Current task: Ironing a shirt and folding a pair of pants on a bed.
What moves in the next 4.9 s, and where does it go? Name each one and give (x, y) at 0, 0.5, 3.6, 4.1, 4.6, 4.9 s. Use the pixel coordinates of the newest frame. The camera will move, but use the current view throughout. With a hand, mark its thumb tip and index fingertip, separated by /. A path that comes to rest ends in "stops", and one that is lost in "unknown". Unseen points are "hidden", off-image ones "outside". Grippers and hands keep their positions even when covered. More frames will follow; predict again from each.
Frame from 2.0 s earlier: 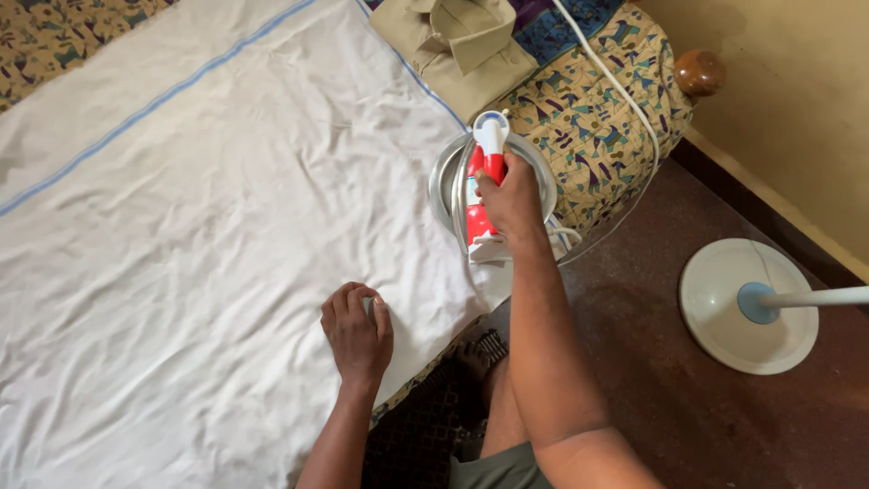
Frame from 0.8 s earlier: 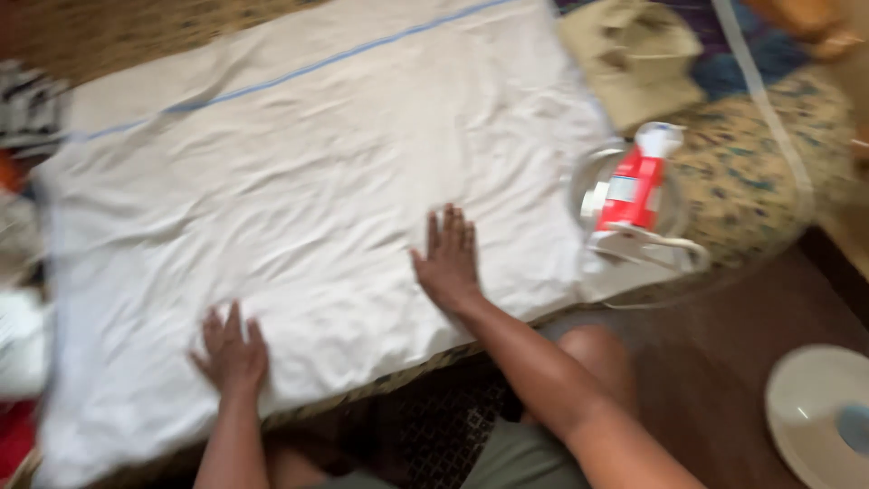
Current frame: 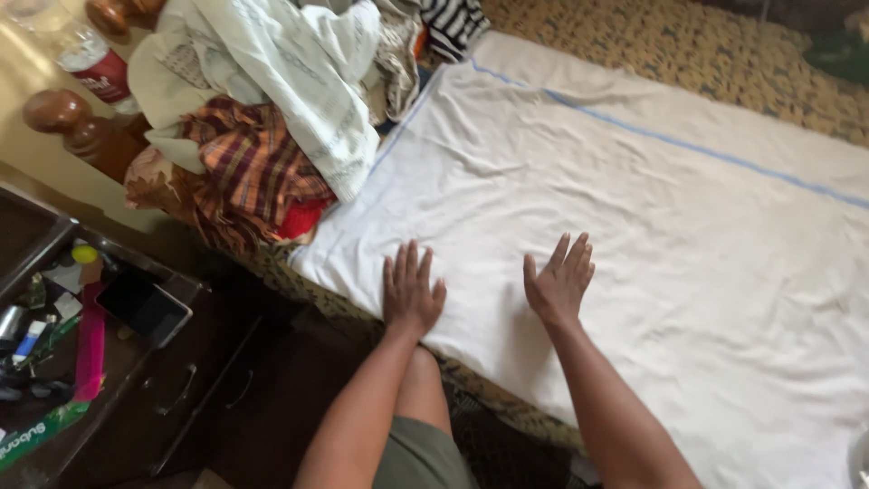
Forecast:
khaki pants: hidden hidden hidden (654, 260) (632, 226) (632, 226)
right hand: (527, 259)/(569, 235) (523, 248)/(555, 232) (746, 42)/outside (705, 253)/(706, 244) (647, 299)/(677, 289) (637, 294)/(667, 282)

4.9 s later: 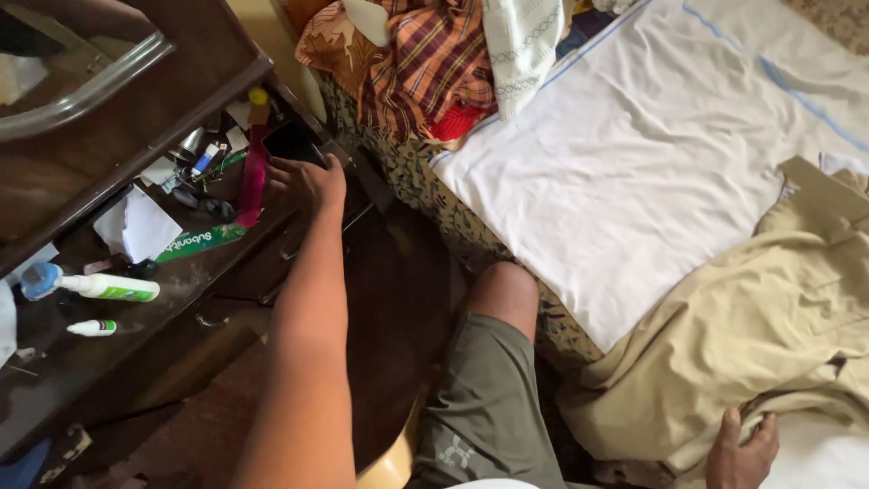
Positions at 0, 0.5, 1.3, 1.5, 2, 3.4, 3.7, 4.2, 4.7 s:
khaki pants: (740, 333) (740, 333) (785, 328) (797, 343) (780, 363) (796, 335) stops
left hand: (332, 155)/(269, 154) (325, 142)/(265, 146) (646, 381)/(618, 326) (641, 391)/(618, 339) (625, 411)/(601, 409) (659, 376)/(664, 349) (631, 384)/(636, 356) (652, 395)/(664, 364) (622, 325)/(633, 315)
right hand: (727, 409)/(769, 413) (716, 420)/(766, 424) (721, 459)/(730, 477) (760, 471)/(755, 478) (754, 484)/(742, 476) (730, 425)/(771, 435) (704, 424)/(739, 431) (741, 452)/(771, 460) (782, 468)/(798, 463)

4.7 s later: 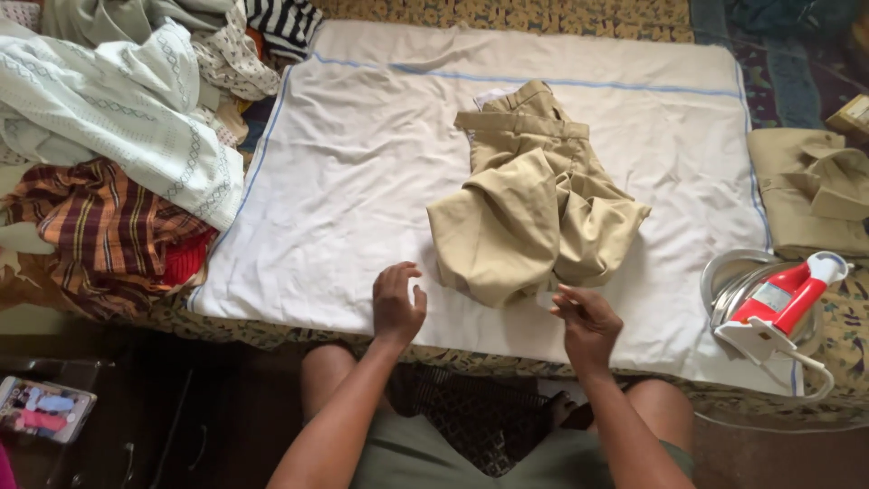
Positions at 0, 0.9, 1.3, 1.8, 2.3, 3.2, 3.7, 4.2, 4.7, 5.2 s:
khaki pants: (534, 197) (534, 197) (534, 197) (534, 197) (534, 197) (480, 238) (483, 239) (564, 58) (505, 204) (505, 204)
left hand: (417, 289)/(418, 276) (393, 90)/(390, 85) (405, 45)/(401, 33) (413, 74)/(397, 55) (291, 284)/(256, 273) (407, 311)/(417, 313) (488, 217)/(500, 216) (569, 23)/outside (409, 279)/(388, 247) (535, 233)/(535, 215)
right hand: (561, 298)/(564, 286) (456, 198)/(456, 170) (461, 183)/(460, 155) (458, 189)/(457, 160) (469, 211)/(472, 190) (448, 368)/(446, 362) (510, 468)/(513, 428) (565, 431)/(564, 412) (580, 261)/(578, 256) (586, 241)/(590, 235)

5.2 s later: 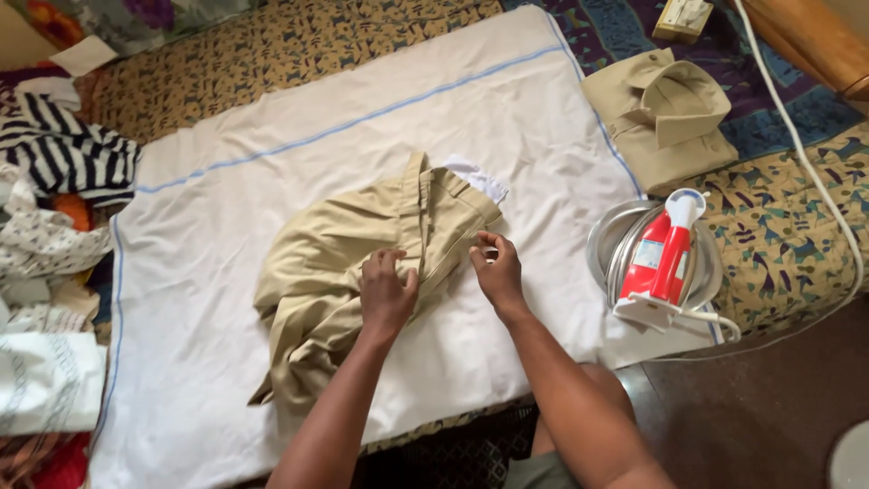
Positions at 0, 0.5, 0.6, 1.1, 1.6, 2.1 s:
khaki pants: (364, 258) (371, 244) (373, 250) (340, 304) (320, 356) (319, 349)
left hand: (412, 270)/(404, 253) (399, 263)/(393, 242) (383, 262)/(383, 236) (233, 315)/(250, 286) (232, 445)/(191, 360) (247, 455)/(207, 386)
right hand: (472, 249)/(477, 237) (474, 238)/(511, 202) (472, 238)/(509, 204) (465, 278)/(457, 265) (490, 362)/(466, 366) (431, 353)/(426, 345)

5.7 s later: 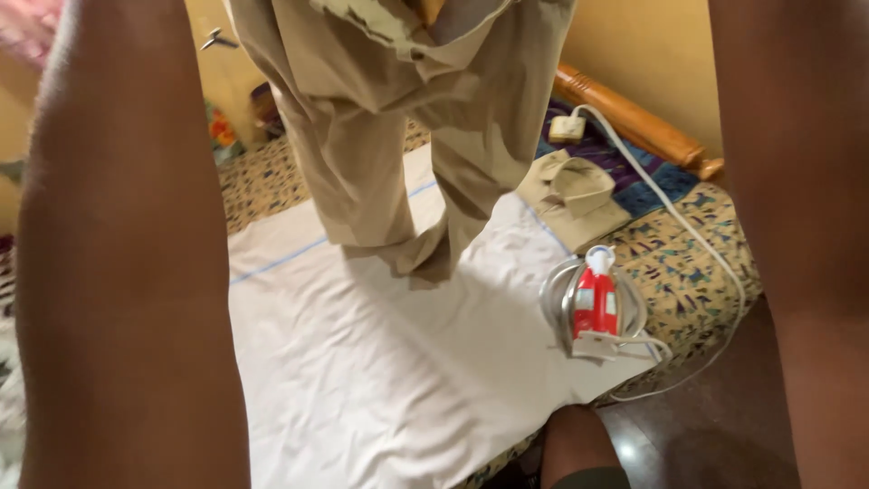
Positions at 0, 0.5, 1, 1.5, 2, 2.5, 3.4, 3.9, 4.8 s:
khaki pants: (407, 95) (465, 99) (292, 356) (286, 347) (281, 360) (284, 359) (278, 366) (282, 365) (288, 366)

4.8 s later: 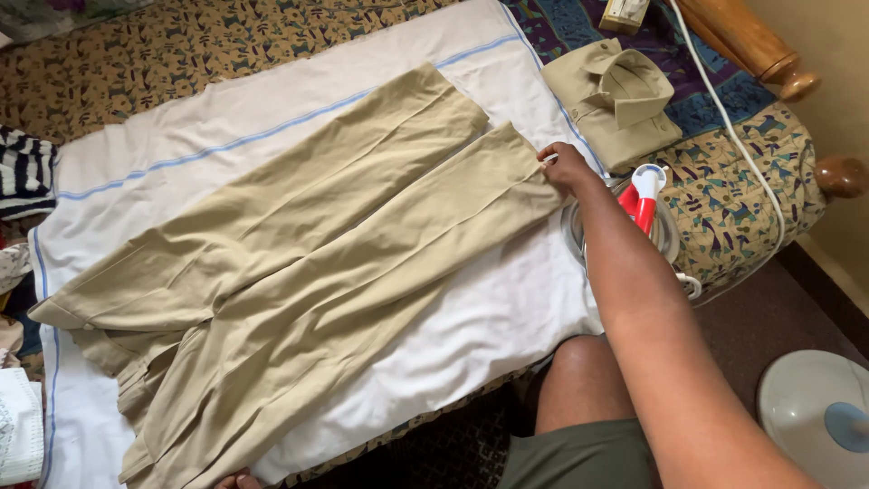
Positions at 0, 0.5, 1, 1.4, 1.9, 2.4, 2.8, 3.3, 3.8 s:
khaki pants: (288, 278) (285, 278) (288, 298) (287, 266) (334, 215) (312, 228) (287, 248) (308, 264) (308, 262)
right hand: (538, 168)/(539, 160) (539, 154)/(535, 149) (532, 162)/(533, 156) (443, 237)/(435, 233) (424, 255)/(426, 253) (425, 245)/(420, 237) (452, 205)/(447, 195) (484, 201)/(487, 195) (485, 206)/(485, 188)

